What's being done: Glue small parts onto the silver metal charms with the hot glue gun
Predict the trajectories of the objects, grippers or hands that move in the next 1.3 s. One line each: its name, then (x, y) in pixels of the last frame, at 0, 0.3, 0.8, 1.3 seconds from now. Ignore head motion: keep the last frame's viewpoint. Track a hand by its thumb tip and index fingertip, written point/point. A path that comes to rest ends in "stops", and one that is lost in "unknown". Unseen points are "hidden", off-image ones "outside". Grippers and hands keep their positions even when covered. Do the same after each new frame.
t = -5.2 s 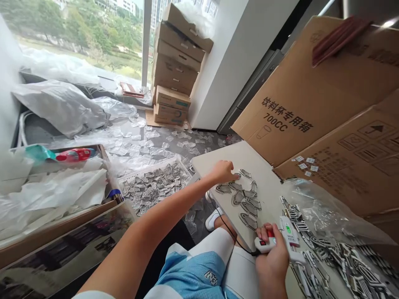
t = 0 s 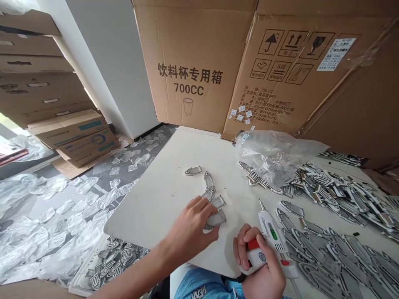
handful of silver metal charms: (215, 216) (218, 216) (219, 208) (220, 202)
left hand: (213, 227)/(217, 220) (217, 225)/(221, 219) (217, 214)/(220, 209) (218, 207)/(218, 208)

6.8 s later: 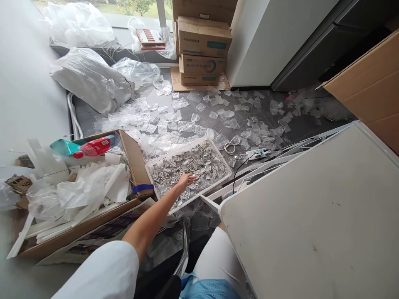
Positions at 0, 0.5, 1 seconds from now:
left hand: (193, 172)/(195, 175) (189, 182)/(187, 192) outside

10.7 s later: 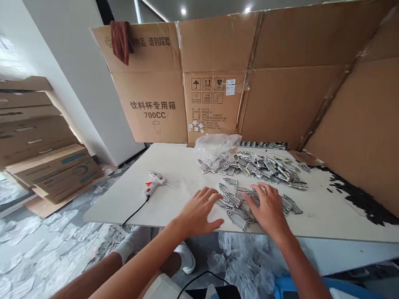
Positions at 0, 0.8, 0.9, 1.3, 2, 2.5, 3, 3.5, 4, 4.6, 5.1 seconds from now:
large batch of silver metal charms: (237, 206) (248, 202) (247, 202) (243, 204) (231, 204) (237, 209) stops
small batch of silver metal charms: (288, 204) (280, 199) (279, 200) (266, 200) (272, 203) stops
left hand: (222, 221)/(224, 202) (246, 224)/(242, 195) (246, 226)/(242, 194) (238, 221)/(233, 193) (209, 190)/(200, 174) (209, 192)/(201, 176) (207, 183)/(199, 173) (207, 179)/(197, 171) (194, 166)/(191, 164) (185, 152)/(180, 151) (192, 154)/(188, 147)
right hand: (243, 195)/(247, 189) (271, 195)/(276, 187) (274, 196)/(279, 189) (260, 201)/(268, 192) (216, 195)/(216, 185) (216, 183)/(201, 183) (226, 178)/(218, 182) (228, 173)/(224, 177) (232, 174)/(227, 177) (232, 174)/(227, 177) (230, 178)/(226, 178)

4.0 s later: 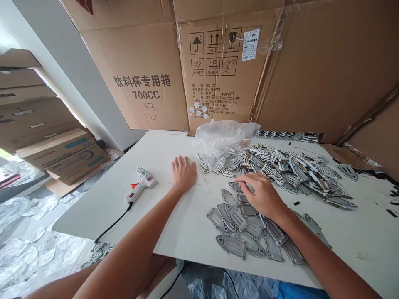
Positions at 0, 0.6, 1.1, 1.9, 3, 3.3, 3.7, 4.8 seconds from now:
white hot glue gun: (142, 183) (142, 183) (142, 183) hidden (112, 186) (113, 188) (111, 187) (98, 186)
large batch of silver metal charms: (248, 226) (248, 226) (248, 226) (248, 226) (228, 218) (221, 217) (193, 209) (143, 188)
left hand: (193, 163)/(190, 160) (183, 143)/(178, 141) (192, 145)/(187, 137) (154, 168)/(148, 168) (98, 200)/(99, 200) (94, 202)/(98, 203) (92, 200)/(96, 202) (73, 200)/(78, 202)
right hand: (242, 182)/(235, 185) (242, 183)/(235, 185) (239, 188)/(233, 187) (311, 190)/(309, 183) (230, 231)/(241, 201) (208, 230)/(215, 199) (178, 217)/(189, 194) (187, 188)/(198, 179)

